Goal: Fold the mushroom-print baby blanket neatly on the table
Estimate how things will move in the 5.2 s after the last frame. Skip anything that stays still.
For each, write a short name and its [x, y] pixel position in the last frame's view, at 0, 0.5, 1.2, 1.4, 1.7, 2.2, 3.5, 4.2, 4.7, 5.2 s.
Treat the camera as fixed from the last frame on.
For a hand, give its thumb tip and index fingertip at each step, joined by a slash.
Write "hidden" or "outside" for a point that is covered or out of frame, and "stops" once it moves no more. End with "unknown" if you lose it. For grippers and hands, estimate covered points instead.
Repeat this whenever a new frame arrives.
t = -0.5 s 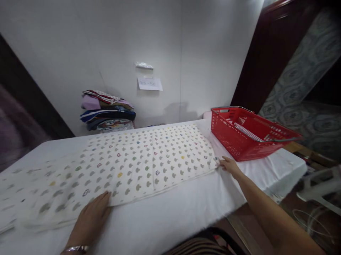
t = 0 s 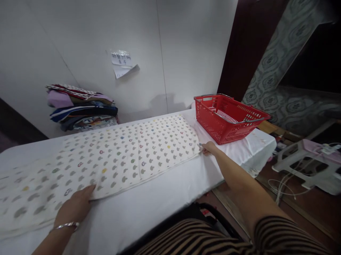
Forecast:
mushroom-print baby blanket: [123, 156] [122, 157] [120, 153] [118, 152] [118, 150] [118, 151] [127, 147] [128, 147] [125, 147] [122, 149]
left hand: [82, 200]/[93, 186] [82, 212]/[92, 196] [179, 142]/[178, 142] unknown
right hand: [199, 145]/[201, 148] [198, 147]/[200, 148] [191, 141]/[191, 139] [196, 145]/[197, 145] [190, 142]/[192, 142] [185, 143]/[187, 141] [197, 142]/[203, 130] [195, 143]/[201, 129] [199, 136]/[198, 142] [206, 140]/[208, 142]

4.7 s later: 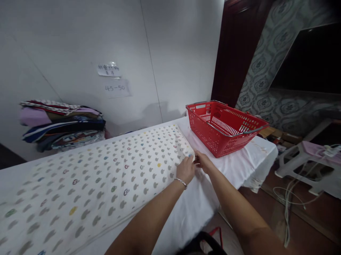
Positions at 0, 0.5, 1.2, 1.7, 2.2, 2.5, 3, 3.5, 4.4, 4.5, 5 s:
mushroom-print baby blanket: [102, 176] [101, 177] [108, 180] [111, 180] [112, 180] [112, 181] [108, 180] [108, 179] [106, 177] stops
left hand: [192, 165]/[193, 157] [180, 180]/[182, 171] [123, 221]/[133, 213] [131, 226]/[138, 215] [149, 206]/[150, 209] [150, 211]/[151, 213] [160, 205]/[161, 202] [165, 203]/[165, 203] [172, 192]/[173, 194] [172, 192]/[173, 194] [173, 195]/[173, 197]
right hand: [194, 151]/[193, 158] [203, 154]/[205, 156] unknown

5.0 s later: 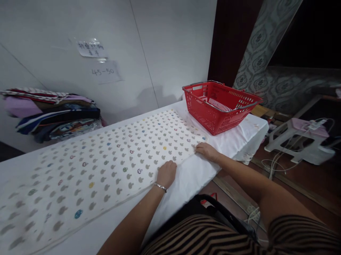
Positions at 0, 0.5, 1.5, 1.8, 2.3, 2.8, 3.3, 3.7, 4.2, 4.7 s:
mushroom-print baby blanket: [112, 157] [111, 157] [137, 154] [126, 160] [122, 163] [116, 165] [116, 166] [115, 166] [118, 165] [118, 166]
left hand: [175, 167]/[175, 169] [174, 168]/[177, 168] [153, 190]/[153, 190] [114, 212]/[116, 211] [69, 238]/[80, 231] [52, 249]/[59, 247] outside outside outside outside
right hand: [197, 151]/[194, 153] [197, 143]/[194, 141] [183, 157]/[181, 152] [147, 189]/[145, 187] [121, 207]/[121, 206] [113, 215]/[114, 215] [102, 222]/[102, 222] [101, 222]/[101, 222] [100, 225]/[100, 224] [99, 227]/[100, 229]

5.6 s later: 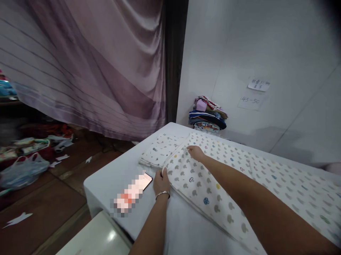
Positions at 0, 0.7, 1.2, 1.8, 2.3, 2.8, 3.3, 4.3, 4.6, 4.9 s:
mushroom-print baby blanket: [248, 170] [238, 162] [239, 161] [239, 161] [237, 158] [235, 157] [235, 159] stops
right hand: [190, 151]/[187, 149] [182, 145]/[181, 146] [182, 149]/[180, 149] [183, 147]/[180, 145] [187, 143]/[185, 141] [187, 141]/[186, 139] [185, 143]/[186, 138] [184, 144]/[183, 144] stops

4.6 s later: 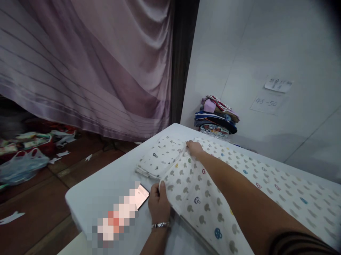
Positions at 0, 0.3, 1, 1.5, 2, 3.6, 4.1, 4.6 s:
mushroom-print baby blanket: [258, 178] [259, 178] [257, 177] [261, 180] [288, 203] [332, 240] outside outside
left hand: [162, 182]/[165, 188] [163, 182]/[165, 187] [163, 183]/[165, 187] [163, 182]/[165, 187] [177, 186]/[175, 189] outside unknown
right hand: [190, 148]/[188, 146] [191, 147]/[189, 147] [191, 148]/[188, 148] [191, 147]/[188, 145] [205, 149]/[202, 145] outside unknown

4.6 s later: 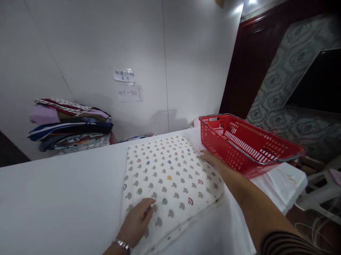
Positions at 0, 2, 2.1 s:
left hand: [153, 207]/[156, 203] [162, 234]/[165, 232] [162, 240]/[165, 239]

